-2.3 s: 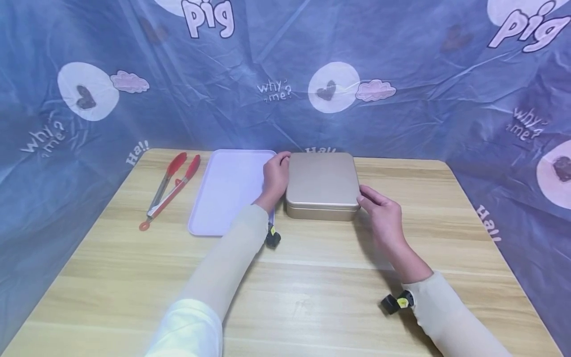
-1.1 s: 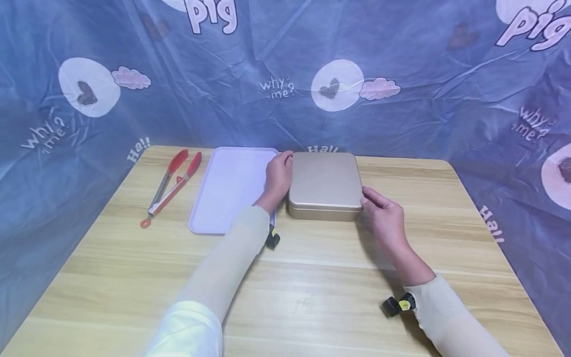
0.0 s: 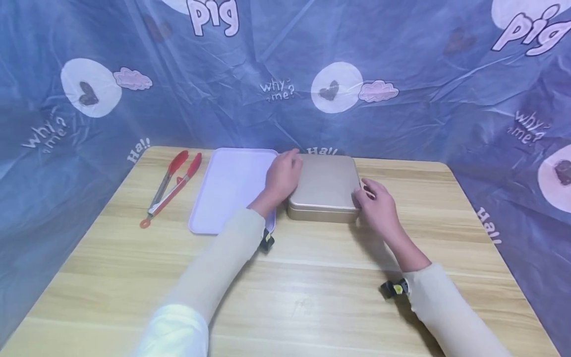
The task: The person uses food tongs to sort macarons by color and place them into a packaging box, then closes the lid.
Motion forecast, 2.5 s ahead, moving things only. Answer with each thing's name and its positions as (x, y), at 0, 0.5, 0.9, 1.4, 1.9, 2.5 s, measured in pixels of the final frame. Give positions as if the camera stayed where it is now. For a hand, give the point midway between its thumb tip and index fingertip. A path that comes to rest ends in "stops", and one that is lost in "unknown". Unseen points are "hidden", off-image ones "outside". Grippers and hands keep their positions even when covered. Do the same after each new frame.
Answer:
left hand: (305, 153) (311, 169) (309, 170) (311, 170) (316, 159) (316, 159)
right hand: (367, 182) (350, 162) stops

